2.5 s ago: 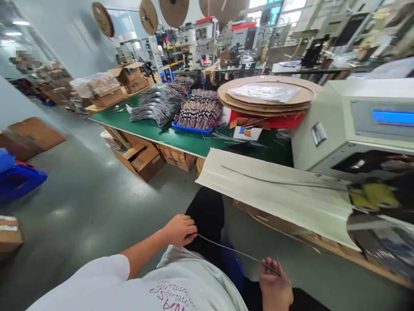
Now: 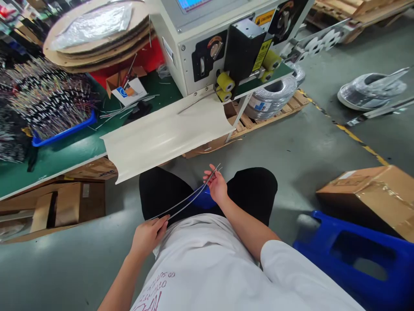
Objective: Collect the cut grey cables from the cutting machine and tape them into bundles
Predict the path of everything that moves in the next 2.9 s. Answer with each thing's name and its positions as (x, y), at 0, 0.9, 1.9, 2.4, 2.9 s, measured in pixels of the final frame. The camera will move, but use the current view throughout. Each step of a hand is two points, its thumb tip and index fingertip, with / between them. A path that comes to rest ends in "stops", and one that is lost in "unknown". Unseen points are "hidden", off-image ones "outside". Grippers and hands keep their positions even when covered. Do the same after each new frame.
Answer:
grey cable: (186, 204) (201, 194) (185, 203) (183, 203) (186, 200)
grey cable: (196, 103) (196, 103) (149, 152) (175, 188) (181, 196)
left hand: (165, 224)/(169, 216) (197, 200)/(199, 193) (166, 160)/(162, 151) (162, 204)/(166, 199) (167, 220)/(169, 217)
right hand: (216, 171)/(211, 166) (217, 171)/(216, 172) (209, 171)/(207, 170) (214, 169)/(208, 167) (216, 171)/(211, 167)

